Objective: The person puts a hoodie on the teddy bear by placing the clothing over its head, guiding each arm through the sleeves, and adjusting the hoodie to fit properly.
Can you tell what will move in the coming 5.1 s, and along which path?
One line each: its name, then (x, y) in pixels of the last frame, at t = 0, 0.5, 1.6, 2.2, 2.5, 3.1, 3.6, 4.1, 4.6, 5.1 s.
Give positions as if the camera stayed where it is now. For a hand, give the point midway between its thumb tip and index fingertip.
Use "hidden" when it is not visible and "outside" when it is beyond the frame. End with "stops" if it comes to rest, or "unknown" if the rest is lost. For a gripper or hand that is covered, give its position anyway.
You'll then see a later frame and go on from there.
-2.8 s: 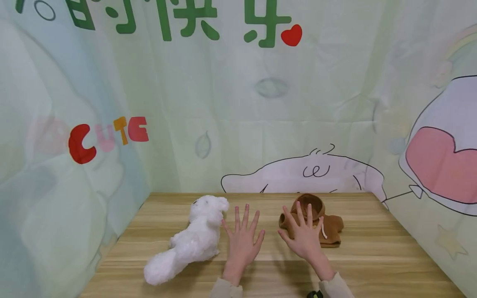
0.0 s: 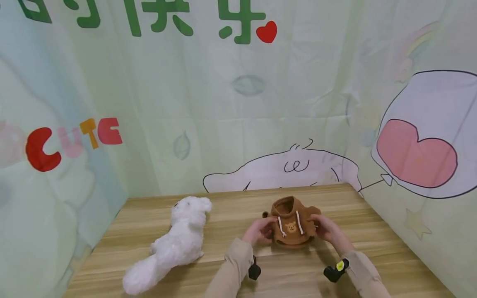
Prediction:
white teddy bear: (180, 245) (180, 245) (178, 247) (226, 251) (252, 253) (255, 250) (255, 244) (258, 247) (256, 240) (255, 239)
small brown hoodie: (291, 223) (265, 205) (177, 217) (227, 219) (256, 219) (258, 215) (249, 209) (252, 208) (249, 192) (245, 180)
left hand: (265, 219) (237, 202) (152, 221) (198, 221) (226, 221) (233, 214) (224, 207) (231, 216) (230, 198) (222, 186)
right hand: (297, 217) (277, 200) (192, 208) (241, 206) (266, 212) (267, 206) (252, 195) (252, 207) (249, 186) (247, 180)

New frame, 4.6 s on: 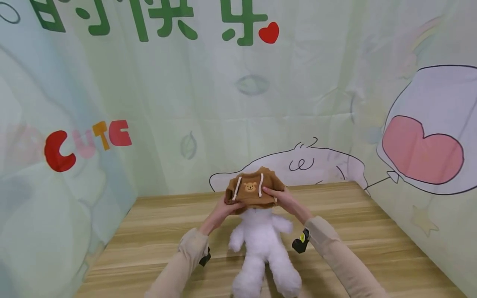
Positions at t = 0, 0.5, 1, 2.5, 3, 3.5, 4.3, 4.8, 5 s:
small brown hoodie: (253, 189) (249, 177) (252, 181) (254, 182) (257, 183) (282, 188) (284, 196) (285, 206) (246, 191)
left hand: (236, 196) (228, 185) (235, 187) (239, 192) (243, 198) (240, 204) (248, 203) stops
right hand: (254, 185) (252, 178) (254, 183) (263, 186) (264, 195) (268, 196) (270, 194) (267, 195) (263, 194)

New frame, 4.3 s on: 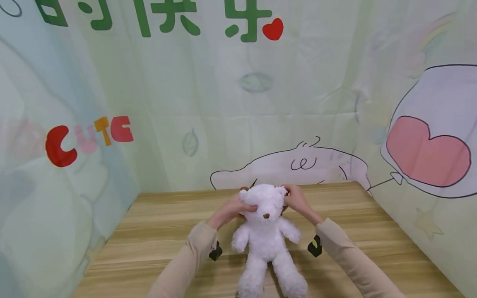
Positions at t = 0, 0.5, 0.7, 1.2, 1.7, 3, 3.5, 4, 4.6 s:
small brown hoodie: (285, 195) (287, 205) (247, 190) (243, 184) (257, 190) (257, 197) (256, 199) (260, 199) (261, 200)
left hand: (249, 202) (247, 209) (248, 205) (241, 200) (241, 203) (239, 206) (235, 208) (237, 206) (229, 206)
right hand: (272, 193) (269, 195) (264, 194) (262, 195) (268, 201) (254, 217) (253, 215) (259, 217) (261, 218)

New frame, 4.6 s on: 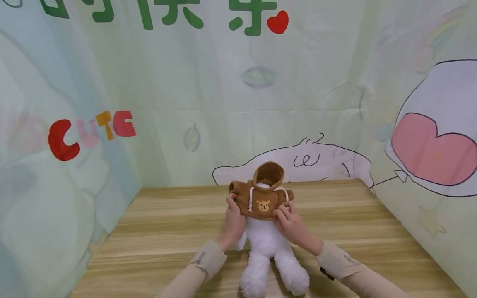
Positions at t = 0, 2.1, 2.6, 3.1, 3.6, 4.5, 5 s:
small brown hoodie: (263, 197) (267, 199) (268, 197) (269, 205) (263, 212) (260, 223) (262, 220)
right hand: (264, 215) (276, 191) (263, 202) (266, 204) (261, 212) (262, 217) (265, 214)

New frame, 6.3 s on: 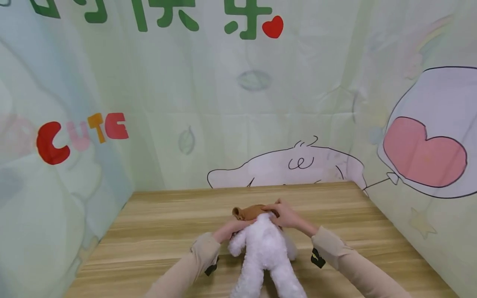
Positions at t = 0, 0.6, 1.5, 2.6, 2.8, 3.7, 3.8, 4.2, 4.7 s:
white teddy bear: (265, 245) (262, 249) (261, 248) (262, 249) (258, 251) (256, 252) (256, 252) (258, 248) (254, 238)
small brown hoodie: (255, 212) (257, 212) (259, 212) (259, 213) (255, 213) (257, 224) (256, 224) (256, 219) (253, 209)
left hand: (245, 216) (243, 213) (243, 210) (241, 209) (239, 214) (238, 223) (239, 224) (229, 222) (223, 220)
right hand: (257, 209) (254, 214) (255, 212) (254, 212) (253, 214) (259, 223) (257, 223) (263, 217) (263, 227)

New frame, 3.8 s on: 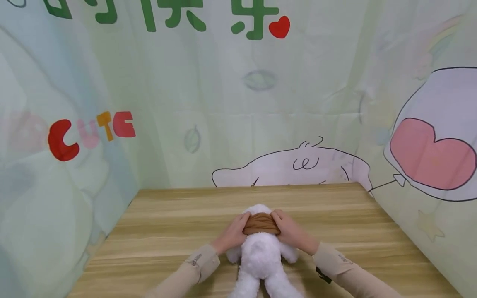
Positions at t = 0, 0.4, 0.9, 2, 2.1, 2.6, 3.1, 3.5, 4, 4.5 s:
white teddy bear: (260, 251) (262, 248) (259, 238) (264, 232) (264, 233) (264, 237) (263, 237) (264, 237) (262, 247) (262, 247)
small brown hoodie: (261, 223) (261, 219) (257, 208) (253, 207) (254, 207) (261, 207) (261, 208) (260, 209) (260, 221) (261, 220)
left hand: (243, 223) (234, 221) (228, 219) (239, 220) unknown

